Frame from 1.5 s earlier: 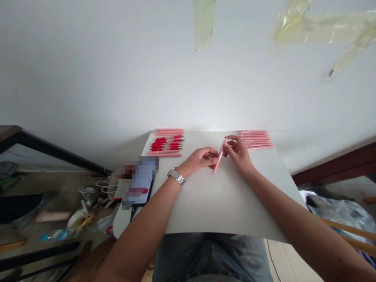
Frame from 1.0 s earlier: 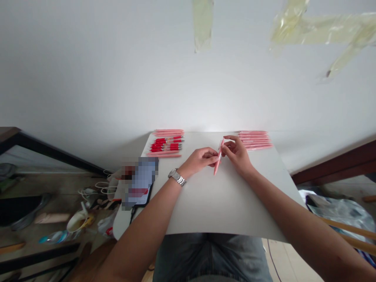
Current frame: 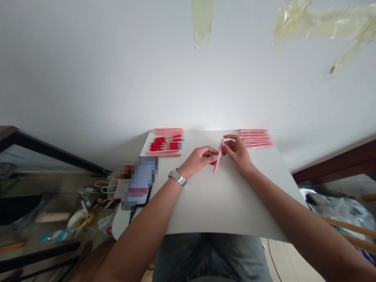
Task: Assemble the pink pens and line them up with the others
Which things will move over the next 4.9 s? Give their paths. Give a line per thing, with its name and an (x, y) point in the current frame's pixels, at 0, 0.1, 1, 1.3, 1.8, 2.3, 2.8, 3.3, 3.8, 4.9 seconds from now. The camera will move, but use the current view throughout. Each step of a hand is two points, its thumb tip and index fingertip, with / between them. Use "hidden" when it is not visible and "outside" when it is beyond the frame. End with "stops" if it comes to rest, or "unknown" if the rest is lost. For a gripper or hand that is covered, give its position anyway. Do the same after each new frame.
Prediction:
pink pen: (219, 156) (219, 156) (218, 156) (218, 156) (219, 154) (219, 152) (234, 139) (257, 126) (253, 131) (252, 131)
left hand: (221, 158)/(220, 156) (221, 158)/(220, 157) (221, 157)/(219, 157) (221, 157)/(219, 156) (221, 157)/(219, 156) (220, 155)/(219, 155) (215, 149)/(214, 151) stops
right hand: (222, 145)/(225, 138) (223, 145)/(224, 138) (221, 147)/(224, 139) (221, 147)/(224, 139) (222, 147)/(225, 137) (223, 146)/(221, 146) (237, 137)/(239, 139) (256, 130)/(252, 125) (254, 134)/(250, 130) (244, 134)/(244, 136)

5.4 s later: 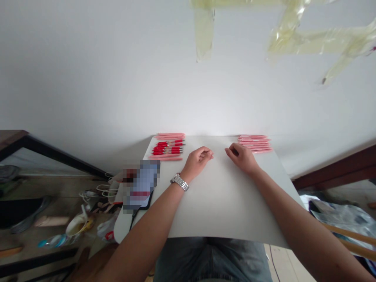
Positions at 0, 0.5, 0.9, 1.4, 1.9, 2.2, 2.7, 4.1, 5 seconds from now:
pink pen barrel half: (164, 134) (164, 134) (164, 134) hidden hidden hidden (166, 135) (178, 134) (207, 140)
pink pen half with white refill: (178, 134) (178, 134) (178, 134) (178, 134) (178, 134) (178, 134) (178, 135) (187, 127) (216, 156)
left hand: (213, 153)/(213, 156) (213, 153)/(212, 156) (200, 143)/(200, 144) (169, 136)/(172, 133) (169, 137)/(172, 137) (168, 137)/(170, 138) (168, 137)/(170, 138) (181, 135)/(180, 134) (212, 148)/(209, 147)

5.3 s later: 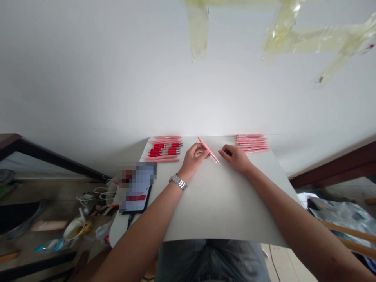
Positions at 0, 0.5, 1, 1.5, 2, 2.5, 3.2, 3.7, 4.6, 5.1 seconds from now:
pink pen barrel half: (203, 144) (203, 146) (205, 147) (208, 149) stops
pink pen half with white refill: (214, 157) (216, 156) (219, 157) (222, 156) stops
left hand: (210, 150)/(207, 150) (210, 151)/(209, 151) (211, 152)/(210, 151) (202, 145)/(205, 143) (204, 146)/(208, 144) (207, 148)/(210, 143) stops
right hand: (220, 152)/(224, 156) (221, 151)/(222, 154) (217, 158)/(215, 156) (218, 156)/(217, 155) (219, 155)/(216, 153) (218, 155)/(215, 156) (217, 155)/(214, 156) (217, 155)/(216, 154) (218, 154)/(218, 154) (219, 155)/(221, 155)

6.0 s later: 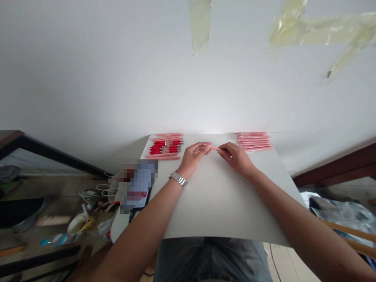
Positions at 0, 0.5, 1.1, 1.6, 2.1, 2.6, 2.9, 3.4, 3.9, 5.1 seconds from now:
pink pen barrel half: (210, 147) (210, 147) (210, 146) (210, 147) (210, 146) (209, 146) (209, 146) (208, 145) (206, 145) (202, 142)
left hand: (209, 147)/(211, 144) (209, 147)/(211, 145) (210, 147)/(211, 144) (209, 147)/(211, 145) (208, 146)/(210, 145) (208, 146)/(210, 145) (208, 146)/(210, 145) (207, 144)/(208, 145) (204, 142)/(204, 144) (199, 140)/(200, 140)

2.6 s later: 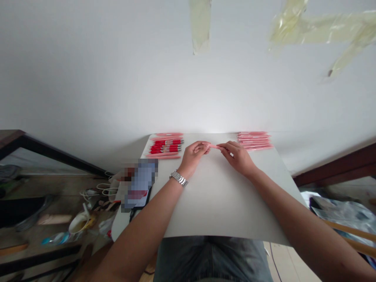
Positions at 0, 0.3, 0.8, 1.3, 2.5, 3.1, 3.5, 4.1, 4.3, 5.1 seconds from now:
pink pen barrel half: (210, 146) (210, 146) (209, 144) (206, 144) (202, 142) (201, 141) stops
left hand: (209, 145)/(210, 144) (208, 145)/(210, 145) (207, 144)/(208, 144) (204, 142)/(205, 143) (199, 139)/(200, 140) (198, 138)/(199, 139) (198, 139)/(199, 139) (196, 138)/(198, 139) (196, 138)/(197, 139) (197, 139)/(196, 142)

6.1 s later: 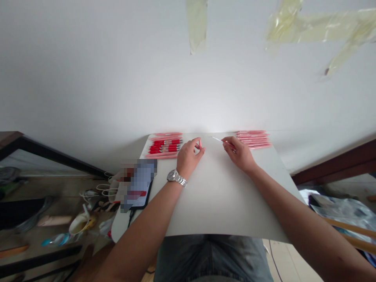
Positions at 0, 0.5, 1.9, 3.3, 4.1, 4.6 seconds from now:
left hand: (204, 150)/(203, 140) (204, 152)/(203, 150) (199, 143)/(199, 139) (203, 144)/(205, 143) (198, 143)/(198, 142) (195, 146)/(195, 148)

